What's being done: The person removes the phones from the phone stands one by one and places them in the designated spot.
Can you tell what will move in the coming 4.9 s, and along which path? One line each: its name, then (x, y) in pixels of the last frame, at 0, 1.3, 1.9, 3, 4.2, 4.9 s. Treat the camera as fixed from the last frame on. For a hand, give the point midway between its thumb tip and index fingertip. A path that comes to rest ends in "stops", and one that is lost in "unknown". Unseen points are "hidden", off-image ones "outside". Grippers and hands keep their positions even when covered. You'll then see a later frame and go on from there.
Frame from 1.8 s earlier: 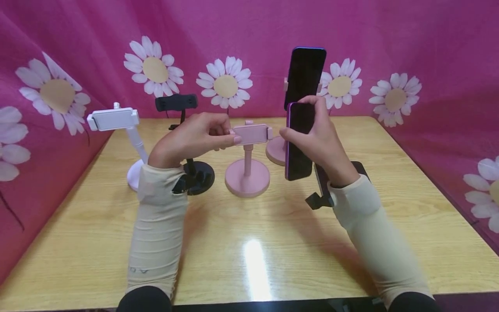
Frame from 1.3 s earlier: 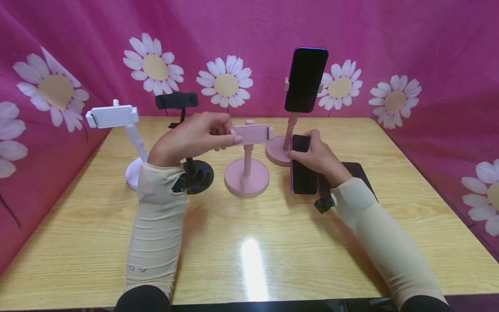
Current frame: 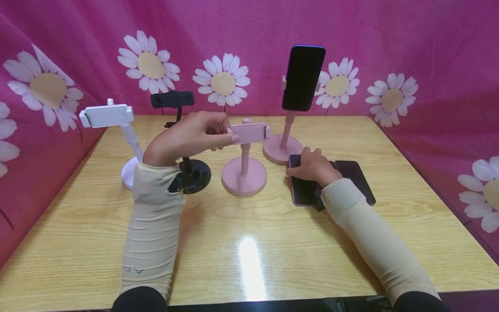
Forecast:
short pink phone stand: (245, 154) (246, 154) (245, 152) (233, 144) (237, 146) (237, 146)
left hand: (237, 141) (237, 141) (234, 138) (220, 129) (280, 90) (290, 89)
right hand: (297, 164) (298, 179) (299, 179) (299, 179) (299, 131) (314, 93)

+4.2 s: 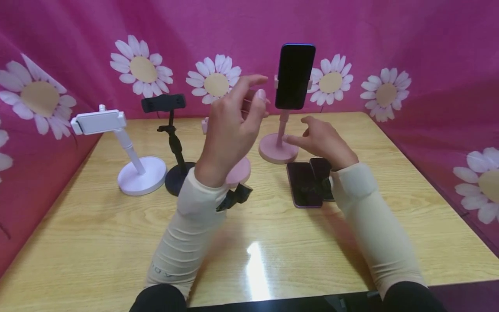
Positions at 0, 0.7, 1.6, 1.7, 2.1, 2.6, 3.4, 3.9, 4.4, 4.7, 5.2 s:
blue-edged smartphone: (295, 76) (295, 76) (294, 76) (295, 73) (299, 63) (308, 75) (274, 109) (260, 130) (255, 135) stops
tall pink phone stand: (283, 123) (283, 123) (283, 122) (283, 121) (286, 118) (293, 135) (268, 164) (255, 180) (249, 183) stops
left hand: (269, 90) (282, 88) (273, 83) (273, 82) (275, 74) (282, 79) (255, 130) (244, 149) (240, 151) stops
right hand: (293, 129) (306, 92) (299, 87) (300, 85) (310, 79) (324, 83) (292, 119) (280, 139) (274, 143) stops

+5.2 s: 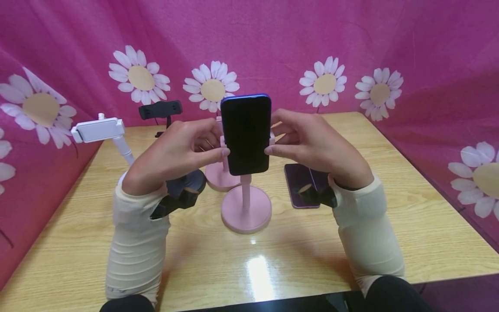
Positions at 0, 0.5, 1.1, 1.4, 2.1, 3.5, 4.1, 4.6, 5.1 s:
blue-edged smartphone: (246, 134) (248, 134) (247, 135) (247, 135) (248, 136) (250, 146) (247, 146) (249, 146) (313, 101)
left hand: (233, 150) (235, 150) (235, 152) (233, 155) (225, 157) (225, 157) (230, 153) (235, 149) (238, 142)
right hand: (266, 142) (261, 129) (230, 108) (227, 110) (232, 112) (237, 123) (234, 123) (239, 122) (308, 80)

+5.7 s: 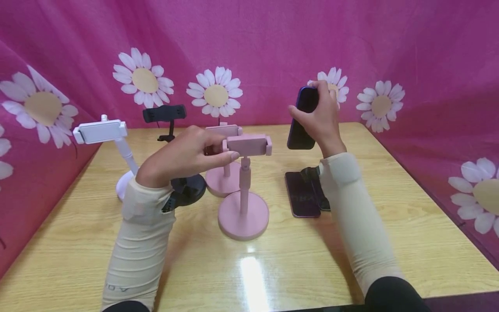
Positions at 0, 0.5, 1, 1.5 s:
blue-edged smartphone: (304, 118) (290, 137) (288, 152) (289, 157)
right hand: (301, 98) (284, 124) (283, 139) (283, 149)

